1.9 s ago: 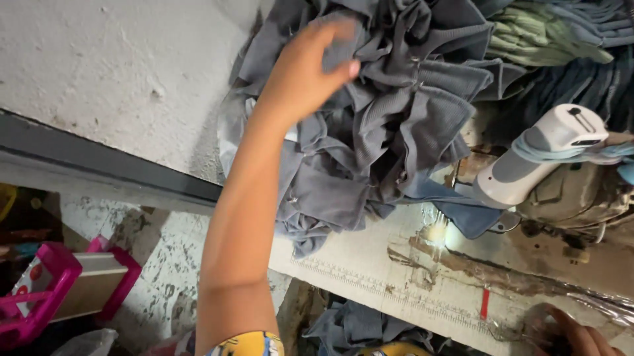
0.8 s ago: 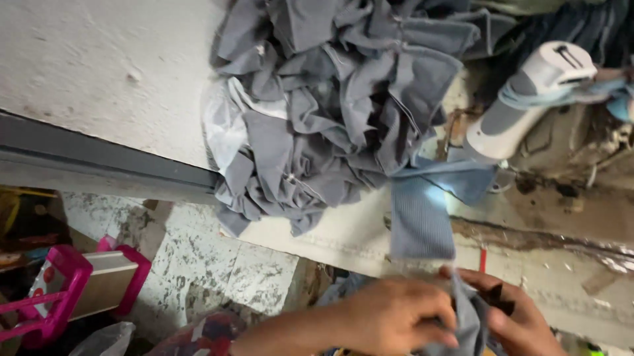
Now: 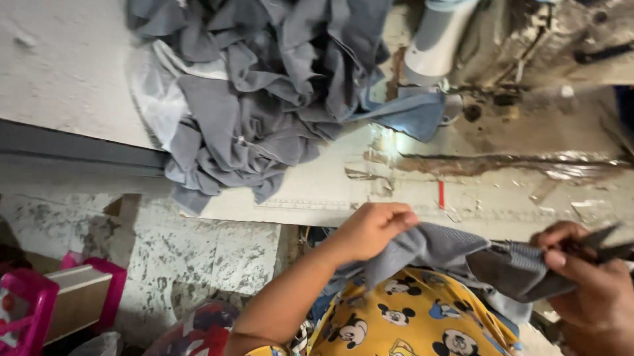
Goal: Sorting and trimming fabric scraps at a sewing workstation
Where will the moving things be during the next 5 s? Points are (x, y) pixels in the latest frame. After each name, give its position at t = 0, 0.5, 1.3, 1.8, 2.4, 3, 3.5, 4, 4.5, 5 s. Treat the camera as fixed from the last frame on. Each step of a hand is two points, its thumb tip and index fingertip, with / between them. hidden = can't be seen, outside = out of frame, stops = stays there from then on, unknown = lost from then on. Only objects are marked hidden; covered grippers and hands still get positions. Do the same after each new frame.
gray ribbed fabric strip: (461, 253) (453, 258) (454, 261) (452, 255) (453, 261) (420, 261) stops
crumpled gray fabric piece: hidden hidden hidden hidden hidden hidden hidden hidden (286, 123) (412, 215)
black thread snips: (599, 245) (592, 237) (587, 265) (548, 268) (511, 271) (519, 244) (538, 230) (543, 198) (549, 164) (585, 160)
large heap of gray fabric pieces: (282, 40) (282, 40) (282, 40) (282, 40) (282, 40) (286, 31) (285, 4) (280, 23) stops
blue fabric piece: (411, 112) (411, 112) (411, 112) (411, 112) (411, 112) (408, 102) (416, 96) stops
left hand: (413, 222)/(414, 232) (397, 224)/(402, 246) (397, 247)/(413, 239) (404, 254)/(415, 239) (407, 273)/(417, 232) (350, 73)/(367, 42) (357, 44)/(361, 3) (246, 120)/(213, 89) (283, 117)/(278, 121) (427, 228)/(417, 221)
right hand: (551, 255)/(547, 240) (554, 244)/(545, 232) (551, 265)/(547, 258) (560, 256)/(558, 243) (496, 274)/(485, 245) (502, 247)/(504, 219) (512, 234)/(525, 193) (517, 184)/(539, 152) (506, 183)/(519, 161) (489, 215)/(501, 182)

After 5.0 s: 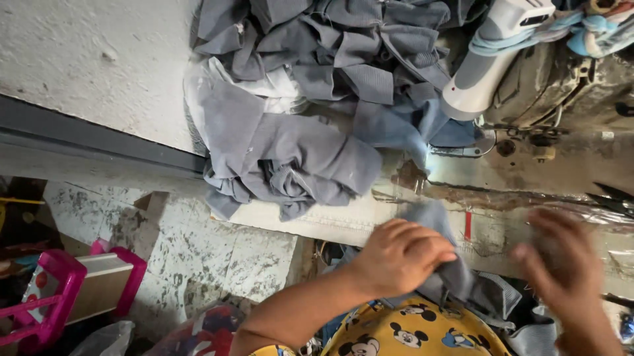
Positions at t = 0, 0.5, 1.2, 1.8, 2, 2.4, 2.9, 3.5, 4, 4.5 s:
crumpled gray fabric piece: (438, 242) (449, 266) (522, 260) (520, 256) (518, 255) (527, 262) (515, 221) (506, 223) (507, 220) (486, 244)
small gray fabric piece: (386, 129) (395, 139) (406, 229) (378, 181) hidden hidden hidden hidden hidden hidden
large heap of gray fabric pieces: (332, 47) (332, 47) (332, 47) (332, 47) (332, 47) (332, 47) (332, 47) (332, 29) (333, 39) (331, 39)
left hand: (452, 257)/(443, 248) (387, 162)/(386, 150) (395, 226)/(395, 226) (371, 186)/(377, 172) (332, 27)/outside (467, 203)/(474, 187) (440, 228)/(439, 230) (411, 17)/(365, 36) (413, 103)/(385, 104) (448, 209)/(447, 199)
right hand: (516, 250)/(532, 218) (454, 286)/(455, 254) (530, 277)/(529, 259) (529, 274)/(531, 252) (522, 274)/(525, 258) (523, 277)/(536, 252) (541, 248)/(538, 228) (519, 243)/(523, 240) (569, 237)/(517, 207) (510, 261)/(519, 252)

